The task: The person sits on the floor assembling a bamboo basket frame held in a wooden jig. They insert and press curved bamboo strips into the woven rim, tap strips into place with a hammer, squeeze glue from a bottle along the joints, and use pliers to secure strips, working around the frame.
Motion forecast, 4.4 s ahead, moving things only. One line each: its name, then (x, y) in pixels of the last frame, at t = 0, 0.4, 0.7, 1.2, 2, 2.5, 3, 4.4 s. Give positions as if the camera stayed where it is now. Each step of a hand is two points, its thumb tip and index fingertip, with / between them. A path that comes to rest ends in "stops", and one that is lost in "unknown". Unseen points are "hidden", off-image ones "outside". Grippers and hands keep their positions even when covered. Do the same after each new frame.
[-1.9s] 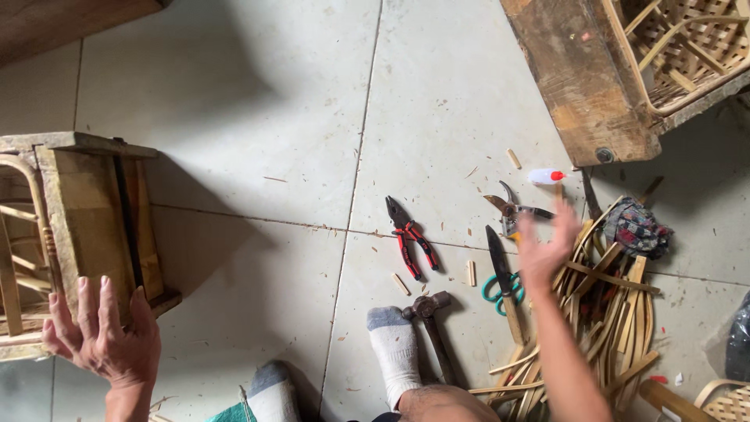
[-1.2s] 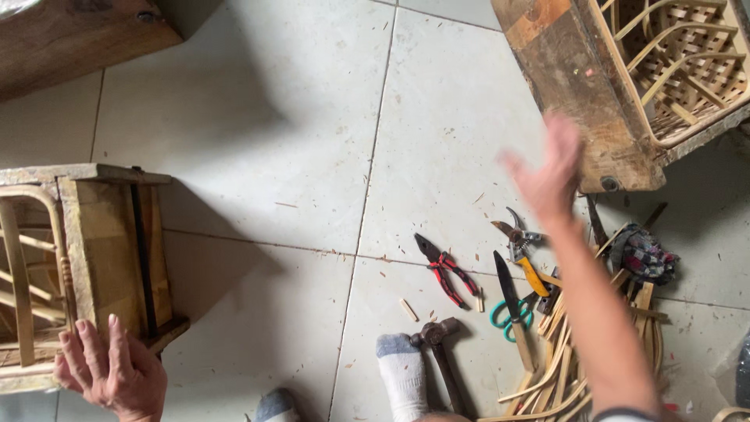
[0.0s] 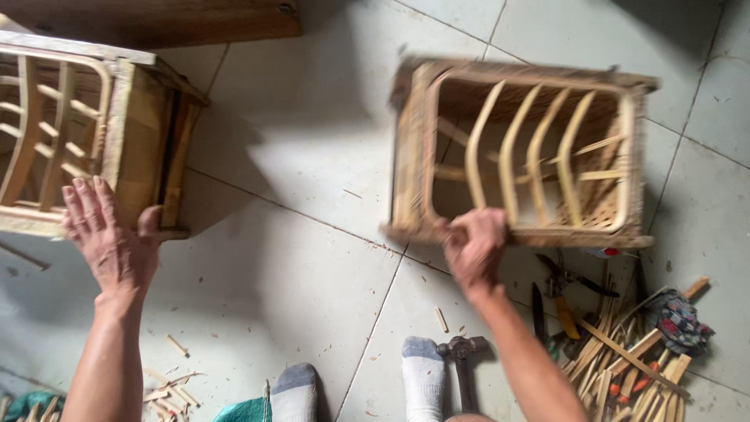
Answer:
wooden jig with woven basket and thin bamboo braces: (521, 155) (423, 221) (415, 223) (372, 216) (389, 229) (389, 236) (394, 234) (384, 221)
wooden jig with basket and wide bamboo braces: (64, 138) (82, 200) stops
dark hammer: (463, 366) (463, 366) (463, 366) (463, 366) (529, 386) (498, 363) (427, 366) (306, 224)
straight thin bamboo brace strip: (551, 176) (431, 233) (429, 232) (390, 214) (408, 229) (409, 234) (409, 230) (405, 193)
left hand: (160, 201)/(91, 162) (322, 301)/(338, 230) (319, 298)/(335, 234) (349, 347)/(344, 293) (337, 359)/(367, 334) (317, 326)/(303, 284) (319, 321)/(308, 281) (327, 300)/(317, 275)
right hand: (439, 224)/(455, 233) (441, 327)/(454, 308) (445, 320)/(472, 283) (459, 275)/(469, 250) (522, 403)/(527, 396) (512, 394)/(515, 366) (459, 392)/(448, 354) (345, 233)/(333, 201)

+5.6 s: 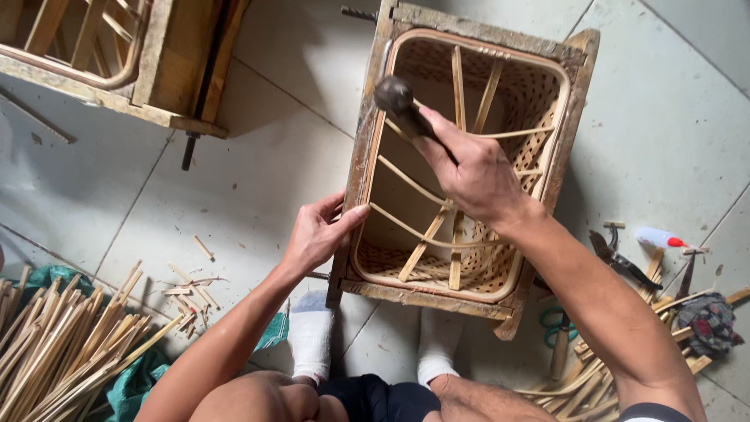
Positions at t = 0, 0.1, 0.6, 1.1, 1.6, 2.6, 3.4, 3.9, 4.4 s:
wooden jig with woven basket and thin bamboo braces: (459, 162) (462, 160) (457, 165) (458, 167) (450, 167) (442, 167) (446, 170) (451, 171) (460, 170)
dark hammer: (408, 111) (404, 131) (453, 26) (483, 12) (561, 31) (612, 151) (554, 306) (504, 333) (474, 321)
straight thin bamboo brace strip: (461, 129) (461, 131) (460, 180) stops
left hand: (363, 210)/(360, 191) (363, 210)/(360, 189) (363, 211)/(356, 182) (363, 228)/(350, 188) (353, 296)/(393, 275) (348, 303)/(391, 286) (349, 300)/(394, 285) (354, 265)/(340, 213) (355, 256)/(344, 207)
right hand: (422, 139)/(417, 103) (417, 157)/(414, 119) (455, 65)/(450, 31) (485, 40)/(482, 12) (562, 58)/(546, 75) (594, 183)/(585, 169) (540, 339)/(546, 311) (511, 363)/(520, 330) (494, 351)/(493, 315)

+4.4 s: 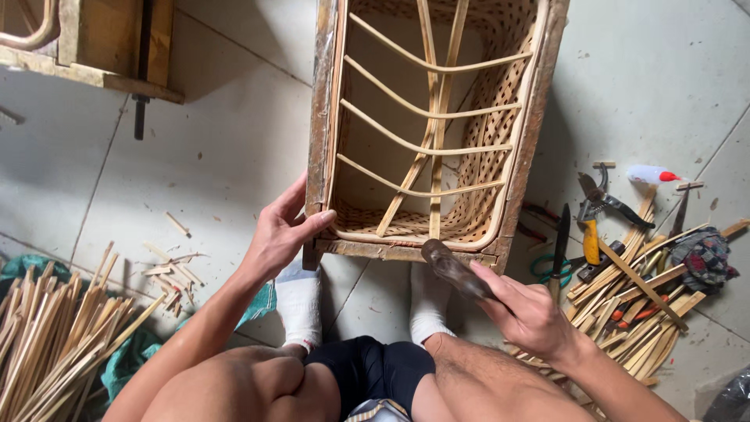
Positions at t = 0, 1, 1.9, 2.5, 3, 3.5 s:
wooden jig with woven basket and thin bamboo braces: (434, 115) (435, 101) (425, 108) (398, 125) (412, 133) (412, 133)
dark hammer: (455, 270) (331, 206) (496, 304) (483, 301) stops
straight thin bamboo brace strip: (438, 123) (434, 97) (441, 118) (429, 131) (432, 131) (435, 181)
left hand: (329, 217)/(314, 167) (262, 176)/(317, 170) (356, 260)/(361, 223) (347, 282)/(356, 248) (366, 215)/(365, 189) outside
right hand: (481, 301)/(477, 263) (360, 236)/(350, 193) (448, 363)/(450, 341) (509, 288)/(518, 273) (563, 155)/(567, 137) (424, 11)/(420, 19)

